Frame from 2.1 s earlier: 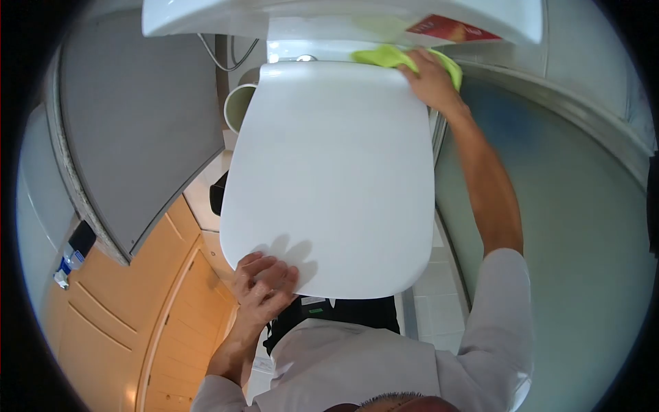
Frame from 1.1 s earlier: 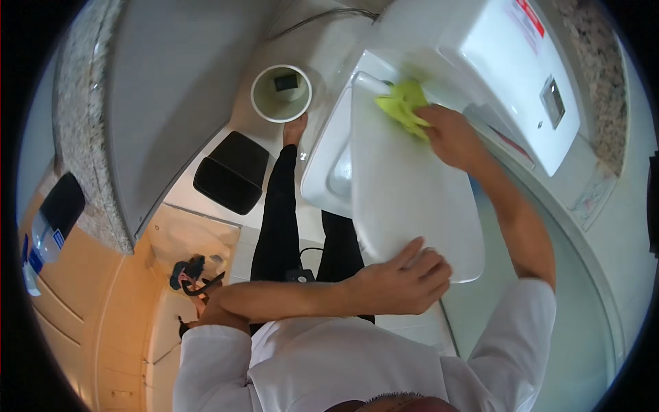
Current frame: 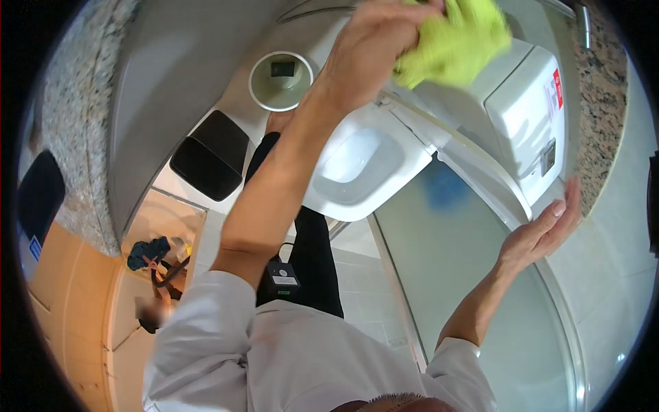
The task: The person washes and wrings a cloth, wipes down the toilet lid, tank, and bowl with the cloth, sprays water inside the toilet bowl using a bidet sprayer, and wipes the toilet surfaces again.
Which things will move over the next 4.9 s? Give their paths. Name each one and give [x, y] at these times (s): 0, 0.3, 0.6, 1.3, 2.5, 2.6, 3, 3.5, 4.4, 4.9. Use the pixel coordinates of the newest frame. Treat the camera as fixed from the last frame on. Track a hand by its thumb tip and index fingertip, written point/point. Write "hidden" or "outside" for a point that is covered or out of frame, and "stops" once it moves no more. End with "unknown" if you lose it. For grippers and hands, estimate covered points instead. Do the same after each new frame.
yellow-green cloth: [455, 43] [464, 40] [354, 59] [329, 82] [333, 119] [313, 144] [332, 185] [307, 197] [367, 209] [369, 201]
white toilet lid: [472, 165] [480, 178] [490, 199] [503, 209] [495, 152] stops
left hand: [422, 20]/[447, 8] [459, 60]/[465, 48] [360, 61]/[359, 62] [331, 85]/[332, 88] [326, 153]/[335, 137] [303, 178]/[308, 162] [299, 198]/[305, 185] [288, 147]/[286, 140] [318, 140]/[308, 123] [325, 147]/[317, 129]
right hand: [561, 198]/[571, 171] [569, 180]/[577, 160] [572, 165]/[576, 145] [589, 194]/[591, 169] [372, 203]/[380, 189] [363, 207]/[367, 193] [347, 166]/[342, 155] [311, 205]/[297, 196] [382, 209]/[379, 190] [352, 195]/[356, 186]

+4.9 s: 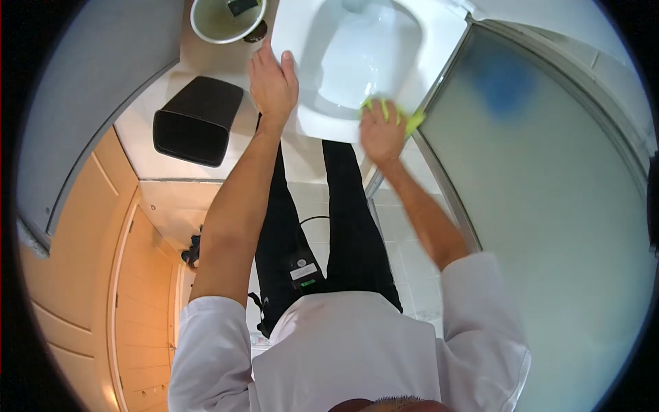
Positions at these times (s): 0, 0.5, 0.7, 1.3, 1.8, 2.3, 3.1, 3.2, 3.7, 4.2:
yellow-green cloth: [396, 114] [334, 117] [376, 114] [355, 97] [338, 85] [418, 117] [438, 92] [441, 81] [441, 93] [439, 129]
left hand: [288, 50]/[270, 35] [279, 47]/[280, 38] [286, 46]/[284, 36] [288, 36]/[286, 26] [291, 34]/[288, 27] [429, 115]/[420, 94] [449, 97]/[437, 101] [450, 84]/[441, 90] [449, 93]/[441, 98] [416, 166]/[406, 141]
right hand: [368, 110]/[371, 97] [339, 120]/[338, 101] [372, 100]/[374, 88] [321, 67]/[324, 47] [353, 94]/[337, 82] [397, 138]/[424, 106] [413, 109]/[414, 106] [417, 100]/[420, 99] [419, 116]/[433, 112] [423, 127]/[431, 119]

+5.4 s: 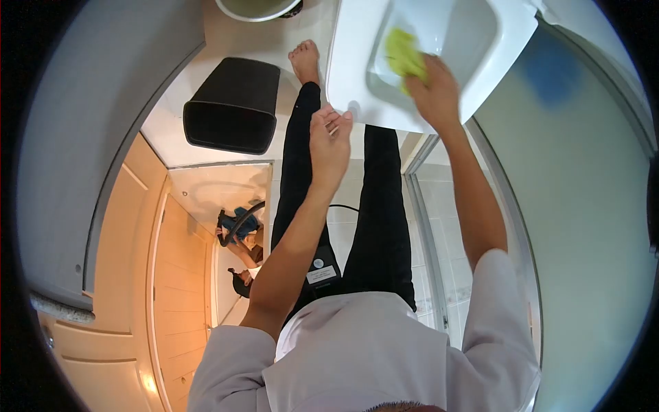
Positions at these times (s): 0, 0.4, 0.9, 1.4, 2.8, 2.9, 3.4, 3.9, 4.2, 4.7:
yellow-green cloth: [404, 55] [481, 184] [455, 98] [364, 102] [508, 72] [480, 96] [470, 126] [360, 121] [400, 138] outside
white toilet seat: [427, 51] [436, 61] [534, 207] hidden hidden hidden hidden hidden hidden hidden
left hand: [351, 114]/[329, 102] [384, 124]/[400, 107] [479, 304]/[543, 252] unknown
right hand: [410, 80]/[415, 55] [481, 181]/[484, 174] [460, 112]/[471, 96] [353, 116]/[345, 103] [501, 76]/[515, 67] [473, 104]/[488, 97] [465, 128]/[478, 122] [344, 127]/[350, 110] [385, 149]/[379, 138] [381, 6]/outside

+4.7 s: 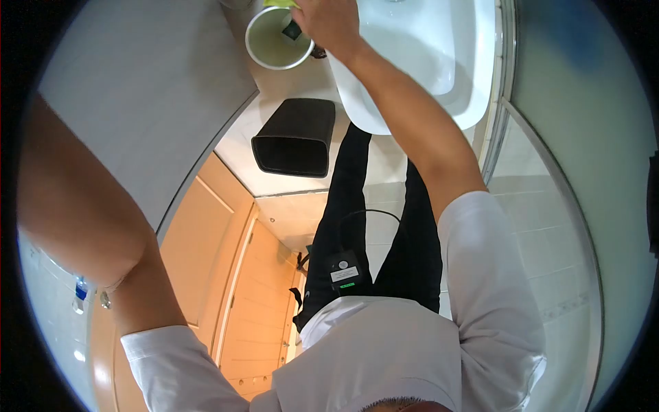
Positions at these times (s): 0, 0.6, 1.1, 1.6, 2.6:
yellow-green cloth: [280, 4] [483, 116] [482, 37] [477, 102] [457, 195]
right hand: [303, 12]/outside [486, 128]/[469, 120] [473, 42]/[478, 18] outside [458, 190]/[470, 185]

